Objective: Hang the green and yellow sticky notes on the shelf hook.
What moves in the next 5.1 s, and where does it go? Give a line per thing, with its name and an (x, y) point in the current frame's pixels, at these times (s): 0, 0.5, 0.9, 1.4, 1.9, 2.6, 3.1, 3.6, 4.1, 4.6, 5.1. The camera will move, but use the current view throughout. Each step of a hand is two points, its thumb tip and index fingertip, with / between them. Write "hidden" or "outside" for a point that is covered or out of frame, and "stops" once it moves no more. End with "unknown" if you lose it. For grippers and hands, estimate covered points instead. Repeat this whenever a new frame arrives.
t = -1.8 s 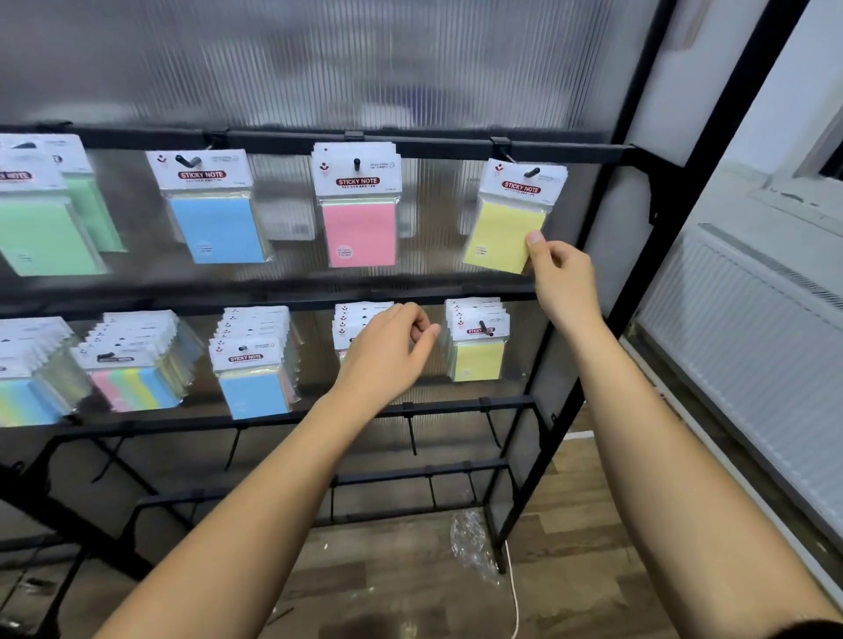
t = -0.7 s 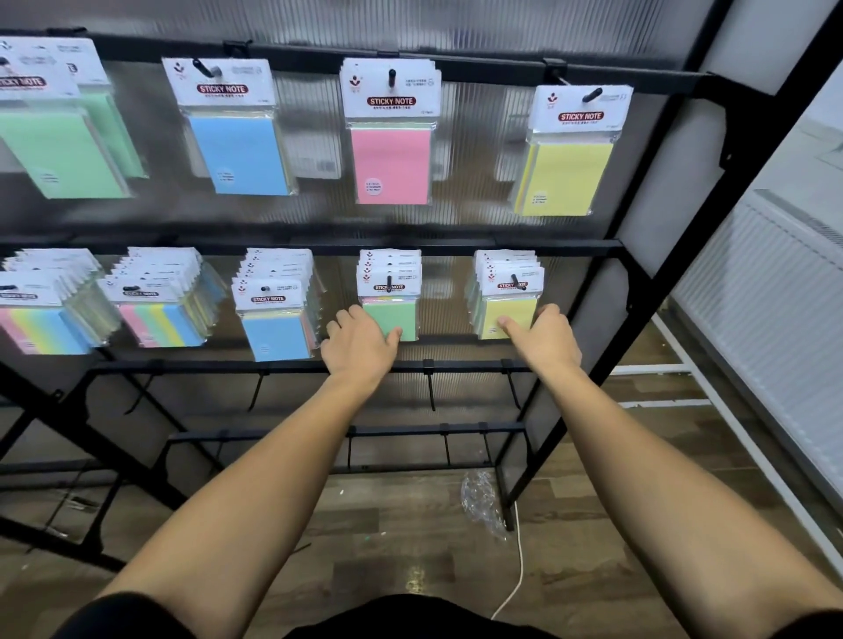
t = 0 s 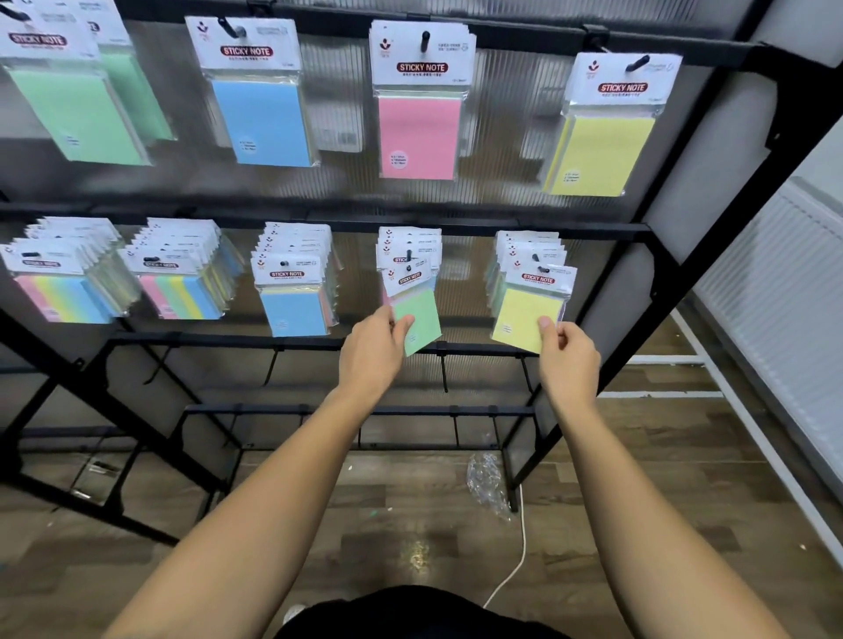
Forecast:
yellow sticky note pack: (531, 307) (545, 308) (613, 200) (641, 132) (621, 133) (594, 151) stops
green sticky note pack: (415, 307) (444, 310) (481, 239) (502, 213) (492, 213) (459, 238) (323, 252) (156, 242) (139, 222) (104, 143) (126, 103)
left hand: (405, 315)/(395, 334) (424, 314)/(415, 342) (456, 243)/(449, 273) (480, 215)/(471, 242) (473, 216)/(468, 237) (438, 238)/(431, 264) (290, 258)/(280, 284) (89, 243)/(97, 271) (59, 222)/(66, 244) (75, 239)/(85, 248) (41, 234)/(51, 251)
right hand: (548, 317)/(545, 348) (571, 319)/(565, 349) (644, 220)/(623, 249) (684, 144)/(653, 178) (661, 148)/(642, 190) (565, 223)/(547, 244) (387, 275)/(372, 292) (184, 228)/(188, 261) (110, 210)/(119, 234) (36, 124)/(55, 157) (57, 89)/(76, 128)

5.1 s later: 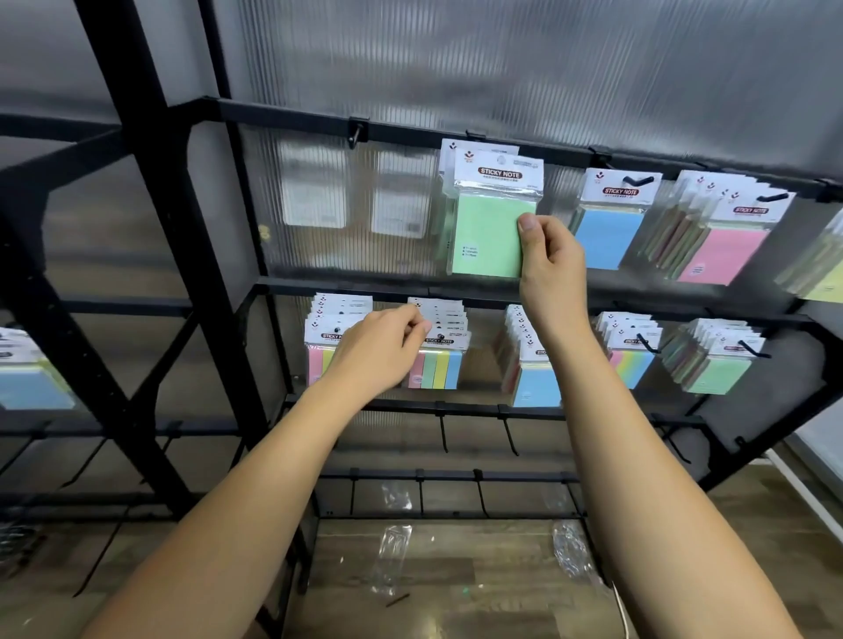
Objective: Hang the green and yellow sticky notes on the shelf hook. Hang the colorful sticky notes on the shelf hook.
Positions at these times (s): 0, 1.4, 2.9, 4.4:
striped multicolor sticky note pack: (436, 360) (436, 360) (436, 369) (659, 415)
striped multicolor sticky note pack: (323, 354) (323, 354) (344, 358) (572, 397)
left hand: (426, 319)/(420, 333) (357, 382)/(344, 388) (339, 370)/(314, 375) (557, 405)/(541, 433)
right hand: (526, 218)/(509, 243) (437, 378)/(449, 383) (450, 372)/(462, 386) (685, 423)/(694, 452)

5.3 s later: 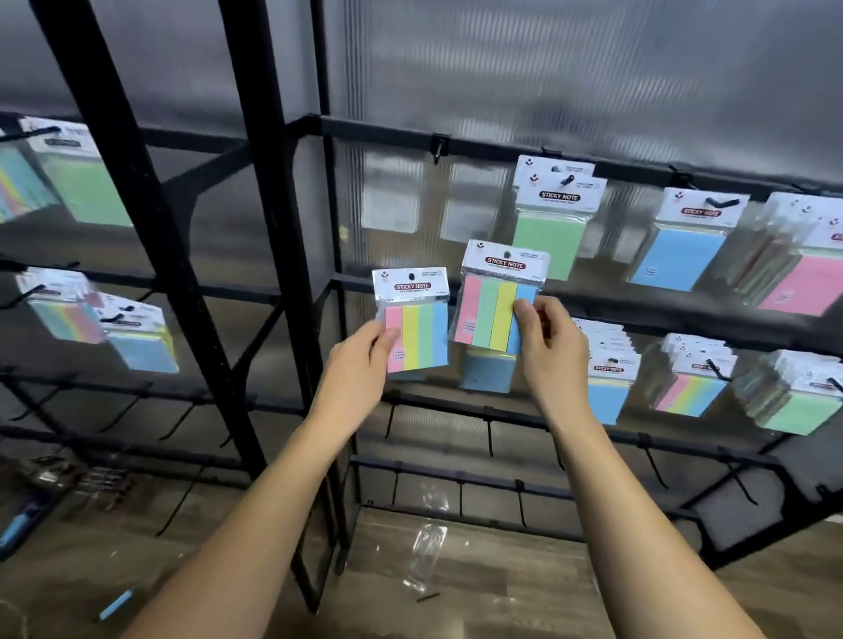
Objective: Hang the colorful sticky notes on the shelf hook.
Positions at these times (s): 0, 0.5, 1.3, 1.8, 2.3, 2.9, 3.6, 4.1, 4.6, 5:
striped multicolor sticky note pack: (498, 298) (424, 210) (430, 198) (428, 203) (430, 218) (420, 212) (425, 205) (423, 200) (423, 200) hidden
striped multicolor sticky note pack: (414, 321) (370, 307) (366, 294) (363, 298) (356, 307) (351, 320) (351, 316) (352, 319) (389, 295) (420, 212)
left hand: (392, 329)/(387, 358) (356, 317)/(342, 342) (352, 305)/(344, 329) (349, 310)/(340, 334) (342, 318)/(331, 342) (336, 330)/(327, 356) (334, 325)/(330, 349) (337, 328)/(331, 353) (371, 302)/(359, 327) (366, 292)/(363, 313)
right hand: (520, 302)/(521, 327) (450, 216)/(450, 242) (452, 192)/(452, 227) (455, 205)/(449, 233) (459, 207)/(458, 240) (453, 216)/(445, 245) (453, 206)/(449, 239) (429, 275)/(416, 304) (421, 300)/(416, 325) (452, 222)/(447, 260)

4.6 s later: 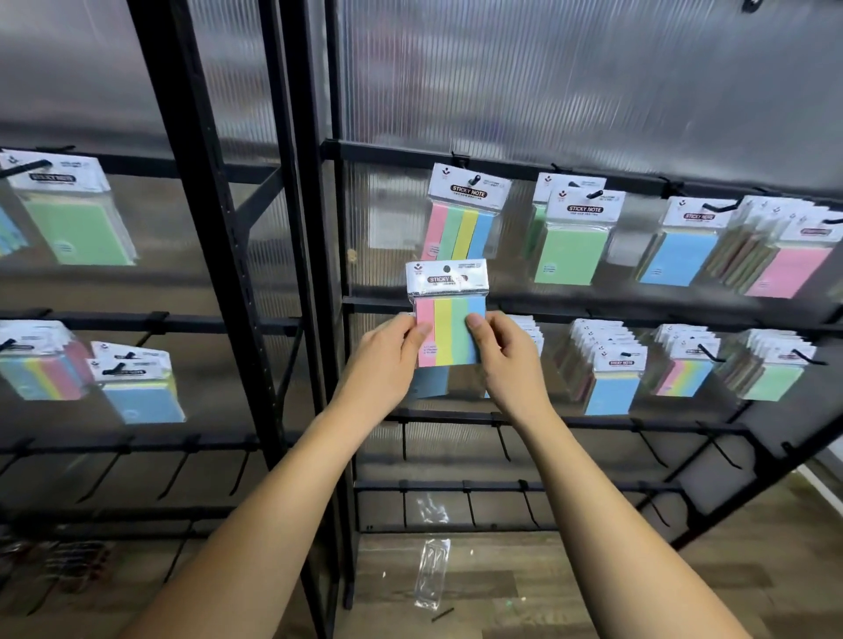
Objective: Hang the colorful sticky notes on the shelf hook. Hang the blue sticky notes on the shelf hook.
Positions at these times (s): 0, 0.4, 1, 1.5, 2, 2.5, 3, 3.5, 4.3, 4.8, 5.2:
striped multicolor sticky note pack: (449, 315) (477, 231) (473, 226) (463, 224) stops
blue sticky note pack: (508, 370) (508, 370) (508, 370) (508, 370) (508, 370) (508, 370) (506, 370) (521, 387) (637, 385) (729, 347) (739, 271)
blue sticky note pack: (429, 377) (429, 377) (429, 377) (429, 377) (429, 377) (429, 377) (435, 366) (431, 384) (575, 367) (726, 340) (779, 335)
left hand: (424, 323)/(418, 350) (416, 313)/(411, 335) (425, 316)/(418, 330) (419, 329)/(410, 344) (415, 379)/(401, 388) (420, 376)/(391, 373) (423, 379)/(401, 389) (417, 385)/(408, 405) (544, 376)/(534, 387) (633, 344)/(623, 352) (648, 339)/(642, 351)
right hand: (471, 317)/(470, 341) (505, 239)/(503, 275) (499, 229)/(504, 264) (483, 256)/(472, 289) (501, 386)/(506, 414) (504, 377)/(526, 396) (507, 378)/(526, 404) (539, 390)/(551, 425) (662, 392)/(678, 433) (747, 355)/(763, 391) (768, 278)/(751, 306)

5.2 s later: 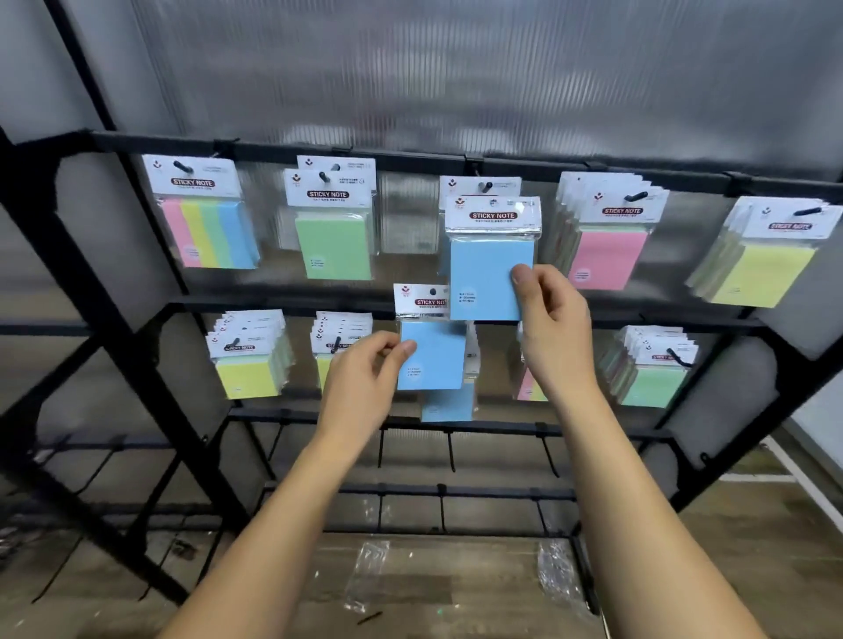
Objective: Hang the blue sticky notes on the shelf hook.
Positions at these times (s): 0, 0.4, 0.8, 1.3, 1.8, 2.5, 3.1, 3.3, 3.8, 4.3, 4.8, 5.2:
blue sticky note pack: (491, 261) (489, 242) (483, 241) (485, 235) (484, 235) (484, 240) (486, 240) (485, 239) (481, 237) (479, 234) (479, 234) hidden
blue sticky note pack: (431, 339) (430, 339) (425, 329) (419, 327) (414, 333) (418, 349) (416, 350) (414, 349) (412, 344) (428, 336) (468, 301) (483, 238)
left hand: (408, 341)/(406, 354) (407, 341)/(405, 355) (402, 331)/(400, 343) (395, 330)/(391, 338) (389, 337)/(386, 346) (390, 353)/(387, 360) (387, 353)/(384, 358) (384, 352)/(381, 358) (385, 349)/(382, 353) (401, 342)/(399, 352) (444, 315)/(436, 336) (419, 318)/(422, 337)
right hand: (518, 268)/(516, 302) (515, 249)/(513, 285) (508, 248)/(504, 281) (508, 242)/(506, 280) (507, 239)/(507, 278) (510, 247)/(506, 286) (509, 246)/(514, 286) (510, 245)/(508, 287) (504, 240)/(514, 281) (485, 299)/(472, 333) (502, 292)/(496, 317) (519, 235)/(508, 260)

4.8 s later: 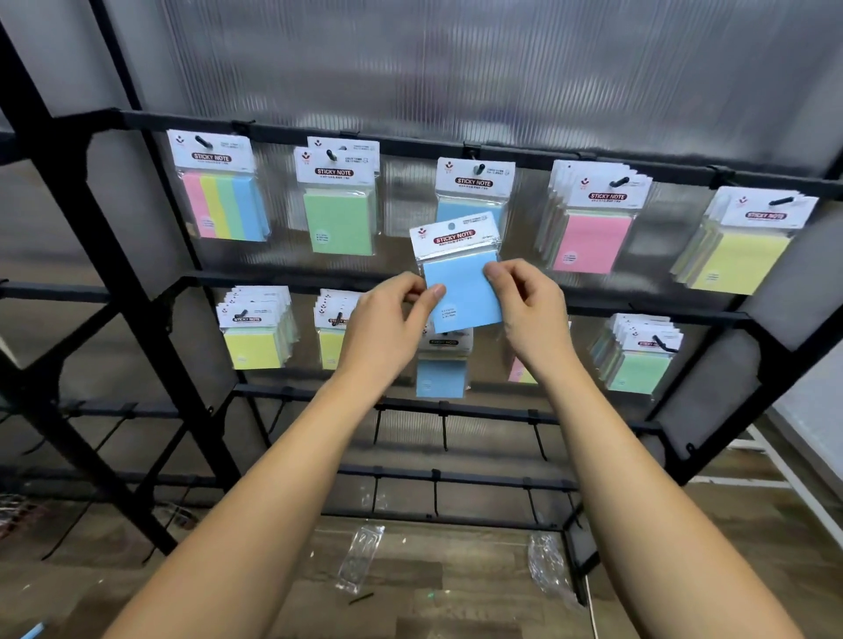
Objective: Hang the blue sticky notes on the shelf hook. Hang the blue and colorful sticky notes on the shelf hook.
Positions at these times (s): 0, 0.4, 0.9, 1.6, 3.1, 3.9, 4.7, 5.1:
blue sticky note pack: (460, 274) (476, 217) (476, 220) (470, 212) stops
blue sticky note pack: (441, 368) (441, 368) (441, 368) (441, 368) (454, 368) (432, 382) (241, 328) (165, 298)
striped multicolor sticky note pack: (522, 369) (522, 369) (522, 369) (522, 369) (532, 359) (519, 387) (319, 325) (195, 240)
left hand: (436, 285)/(428, 305) (413, 288)/(416, 307) (417, 288)/(417, 307) (418, 327)/(412, 338) (451, 380)/(429, 395) (412, 389)/(399, 419) (228, 339)/(211, 369) (158, 310)/(139, 336)
right hand: (491, 266)/(484, 289) (508, 213)/(498, 237) (507, 217)/(500, 246) (493, 268)/(484, 298) (543, 366)/(552, 377) (538, 388)/(539, 411) (351, 328)/(345, 349) (230, 243)/(232, 265)

